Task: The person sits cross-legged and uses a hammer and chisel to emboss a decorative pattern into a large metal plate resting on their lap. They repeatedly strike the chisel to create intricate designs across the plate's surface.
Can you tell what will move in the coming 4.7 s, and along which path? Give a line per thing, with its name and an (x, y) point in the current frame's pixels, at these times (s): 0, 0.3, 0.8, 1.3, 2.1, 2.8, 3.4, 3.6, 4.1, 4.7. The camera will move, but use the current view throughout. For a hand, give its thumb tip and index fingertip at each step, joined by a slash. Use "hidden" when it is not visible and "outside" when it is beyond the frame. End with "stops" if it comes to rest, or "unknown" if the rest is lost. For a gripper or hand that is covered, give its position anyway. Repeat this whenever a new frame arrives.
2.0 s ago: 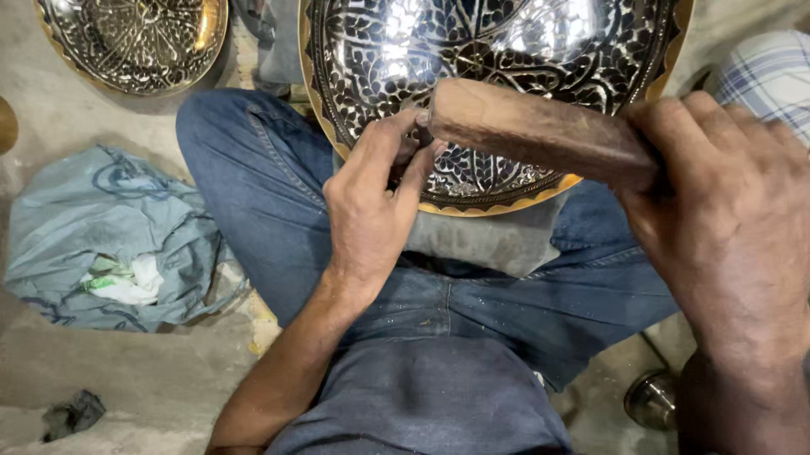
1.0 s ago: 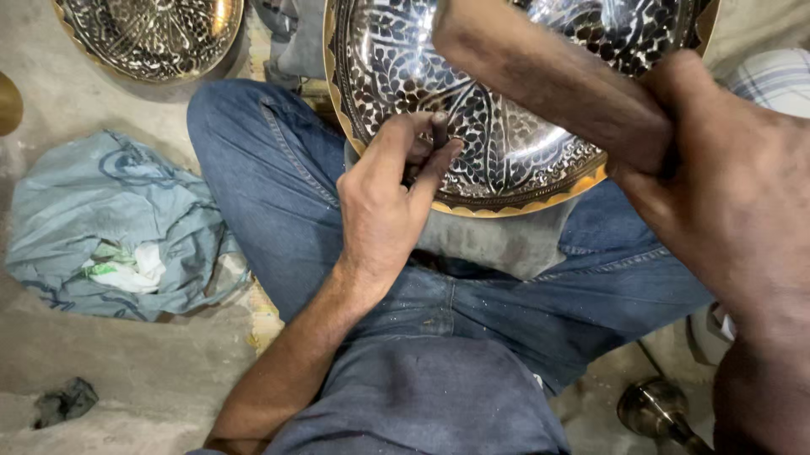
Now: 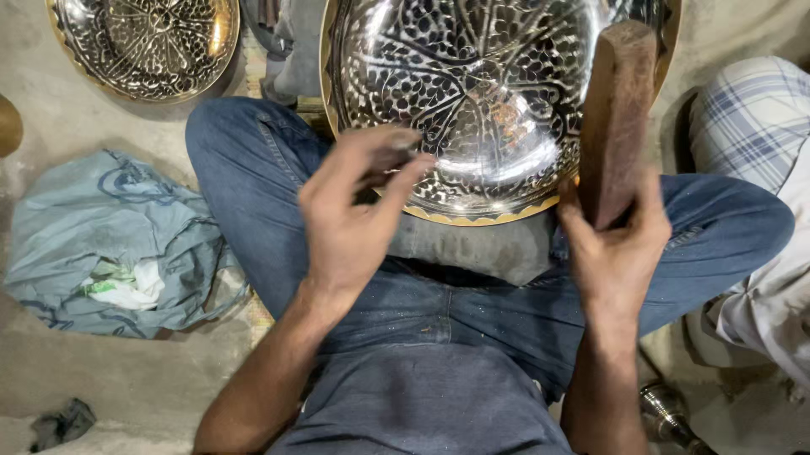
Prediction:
wooden mallet stick: (616, 124) (676, 86) (593, 159) (692, 139) (648, 150) (593, 169) (634, 155) (637, 156) (599, 168) (711, 136)
small metal chisel: (390, 164) (506, 142) (516, 154) (518, 155) (521, 153) (518, 155) (521, 155) (522, 155) (505, 151) (505, 152)
large engraved metal plate: (499, 70) (487, 69) (489, 77) (489, 77) (493, 80) stops
left hand: (422, 167)/(407, 135) (515, 167)/(510, 129) (511, 179)/(513, 145) (518, 181)/(522, 144) (516, 176)/(524, 139) (516, 175)/(522, 140) (514, 173)/(522, 139) (515, 173)/(526, 133) (505, 178)/(511, 138) (505, 175)/(508, 141)
right hand: (562, 191)/(604, 163) (623, 140)/(681, 115) (605, 221)/(640, 160) (641, 200)/(688, 161) (633, 203)/(675, 181) (638, 208)/(668, 194) (624, 216)/(669, 184) (618, 218)/(662, 180) (617, 211)/(646, 170) (636, 190)/(685, 145)

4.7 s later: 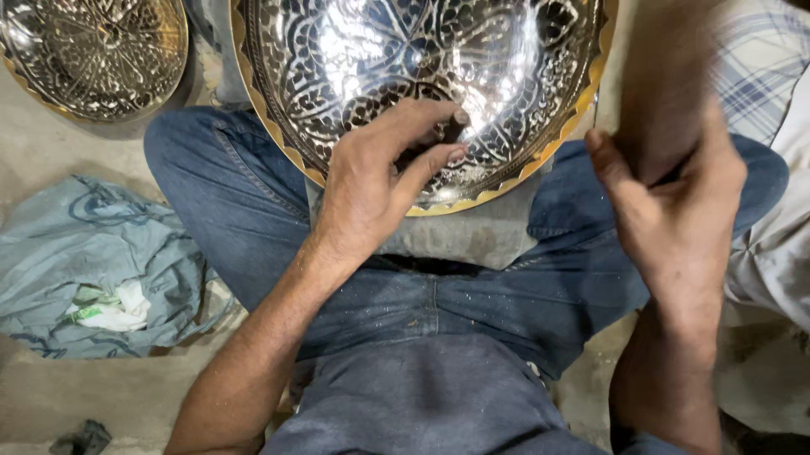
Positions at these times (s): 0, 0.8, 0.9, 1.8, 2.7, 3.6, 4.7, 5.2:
wooden mallet stick: (664, 82) (540, 133) (600, 93) (535, 140) (621, 101) (590, 121) (600, 52) (566, 70)
small metal chisel: (453, 128) (451, 132) (455, 127) (450, 136) (453, 139) (460, 134) (421, 135) (420, 133)
left hand: (456, 152)/(455, 116) (456, 154)/(455, 114) (455, 153)/(453, 113) (453, 154)/(454, 113) (453, 160)/(455, 123) (458, 161)/(457, 120) (428, 153)/(414, 121) (426, 151)/(411, 116)
right hand: (594, 152)/(638, 96) (592, 164)/(618, 141) (576, 154)/(630, 133) (585, 173)/(616, 154) (595, 158)/(645, 144) (581, 180)/(616, 151) (610, 126)/(637, 96) (583, 126)/(628, 85)

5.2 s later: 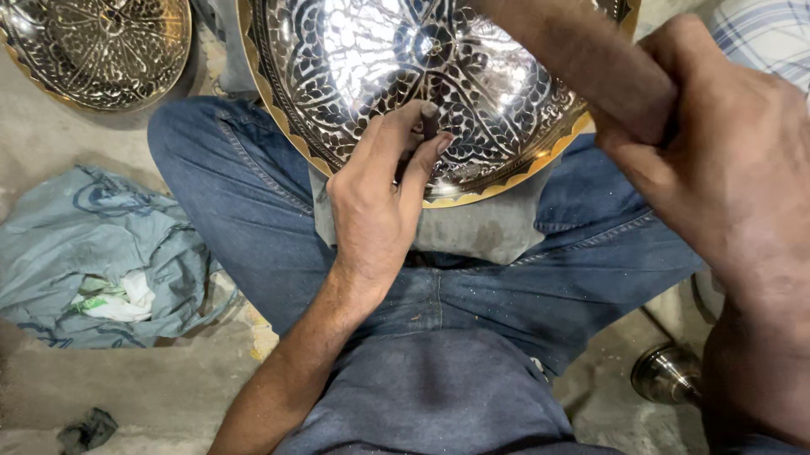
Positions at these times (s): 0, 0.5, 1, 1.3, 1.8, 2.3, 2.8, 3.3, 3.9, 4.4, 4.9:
wooden mallet stick: (582, 57) (531, 115) (549, 93) (528, 113) (531, 120) (557, 88) (533, 121) (551, 104) (573, 109) (536, 131) (535, 118)
small metal chisel: (429, 123) (429, 122) (433, 122) (425, 126) (421, 134) (426, 131) (427, 133) (444, 119) (412, 120) (435, 131) (428, 121)
left hand: (435, 141)/(420, 105) (435, 143)/(420, 103) (439, 145)/(424, 106) (436, 144)/(424, 107) (436, 144)/(427, 106) (439, 148)/(425, 114) (436, 147)/(430, 110) (447, 147)/(440, 103) (433, 147)/(424, 111) (435, 151)/(428, 106) (432, 150)/(420, 104)
right hand: (599, 116)/(648, 73) (602, 138)/(638, 93) (601, 136)/(636, 98) (594, 144)/(637, 112) (602, 149)/(642, 109) (608, 143)/(645, 95) (608, 152)/(636, 116) (604, 156)/(634, 115) (629, 166)/(661, 120) (587, 179)/(623, 139) (607, 166)/(629, 116)

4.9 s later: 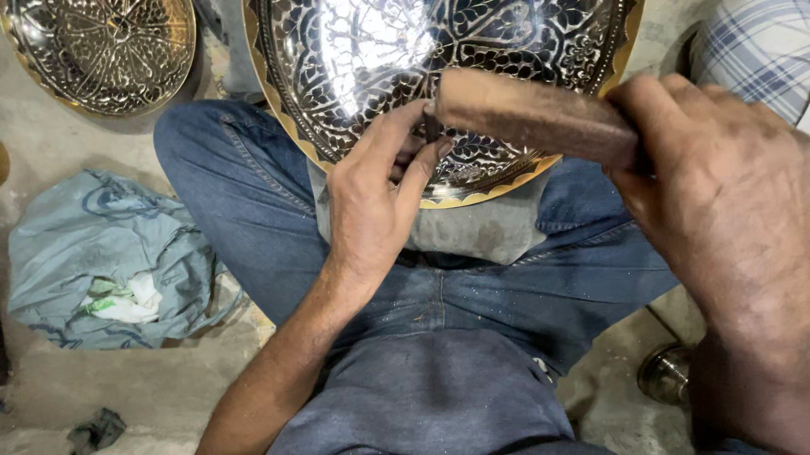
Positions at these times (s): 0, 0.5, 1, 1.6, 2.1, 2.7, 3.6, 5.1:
wooden mallet stick: (538, 119) (546, 116) (562, 79) (569, 86) (539, 129) (540, 132) (576, 105) (679, 79)
small metal chisel: (432, 123) (433, 125) (435, 125) (437, 124) (437, 126) (439, 126) (453, 129) (439, 127)
left hand: (436, 151)/(424, 105) (443, 146)/(426, 104) (440, 149)/(428, 102) (444, 150)/(429, 102) (441, 150)/(429, 104) (445, 150)/(433, 104) (456, 157)/(449, 110) (447, 154)/(437, 112)
right hand: (610, 166)/(632, 116) (613, 144)/(646, 107) (600, 157)/(637, 101) (598, 154)/(637, 112) (613, 152)/(640, 121) (611, 159)/(638, 120) (613, 169)/(644, 117) (618, 132)/(660, 102)

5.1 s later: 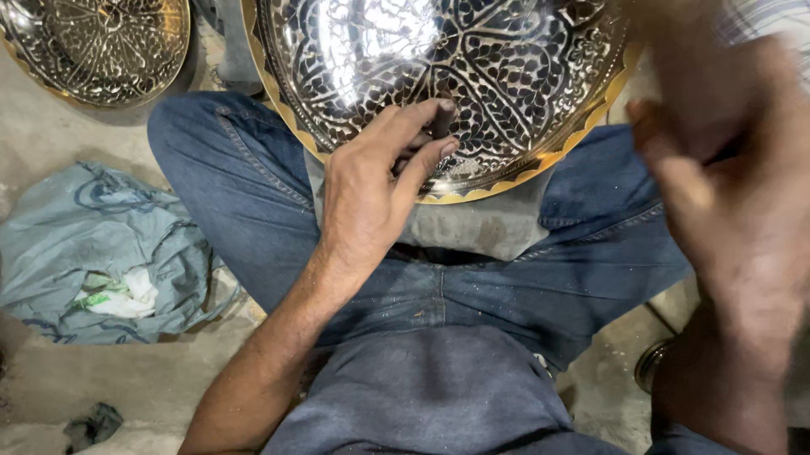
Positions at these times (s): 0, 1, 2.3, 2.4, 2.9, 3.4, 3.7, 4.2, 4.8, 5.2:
wooden mallet stick: (690, 70) (564, 107) (542, 138) (572, 101) (576, 104) (625, 130) (596, 135) (582, 125) (529, 125) (529, 116)
small metal chisel: (442, 119) (444, 121) (443, 126) (450, 122) (444, 129) (462, 133) (462, 130) (427, 126) (417, 122) (420, 123)
large engraved metal plate: (444, 39) (448, 39) (448, 38) (447, 46) (447, 39) (450, 42) (450, 38) (445, 36) (450, 25) (449, 22)
left hand: (449, 146)/(440, 103) (447, 147)/(437, 103) (448, 149)/(441, 103) (447, 149)/(440, 106) (445, 159)/(438, 112) (457, 161)/(459, 120) (459, 160)/(459, 113) (446, 151)/(439, 112) (424, 147)/(412, 110) (427, 148)/(413, 108)
right hand: (626, 124)/(670, 93) (605, 188)/(646, 135) (610, 191)/(637, 150) (596, 182)/(645, 131) (601, 171)/(641, 140) (602, 186)/(657, 152) (602, 202)/(646, 148) (607, 185)/(645, 150) (593, 188)/(618, 134) (606, 158)/(637, 117)

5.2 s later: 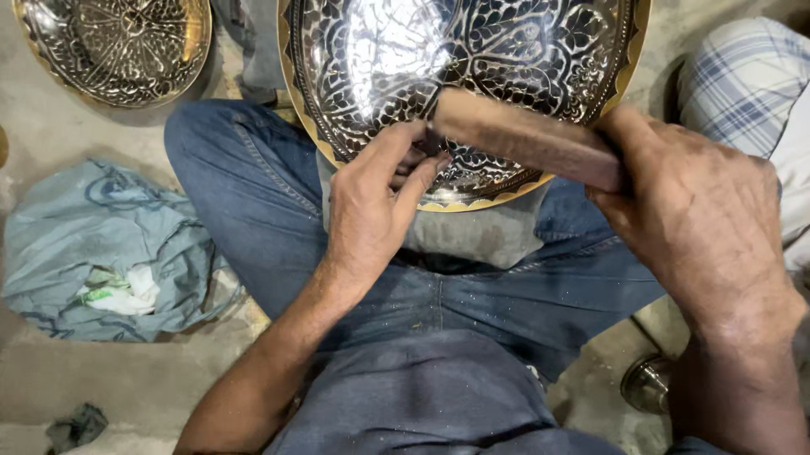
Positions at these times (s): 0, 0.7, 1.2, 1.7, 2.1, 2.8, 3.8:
wooden mallet stick: (529, 139) (541, 105) (531, 139) (542, 122) (534, 133) (525, 146) (548, 123)
small metal chisel: (430, 140) (433, 137) (430, 143) (434, 137) (429, 145) (425, 149) (446, 126)
left hand: (435, 163)/(425, 127) (438, 158)/(425, 123) (438, 160)/(428, 125) (440, 163)/(431, 125) (440, 160)/(430, 125) (435, 166)/(423, 132) (448, 146)/(439, 112)
right hand: (597, 180)/(625, 145) (593, 169)/(623, 118) (604, 169)/(627, 143) (595, 175)/(624, 135) (585, 167)/(615, 134) (601, 184)/(627, 155) (596, 176)/(630, 135)

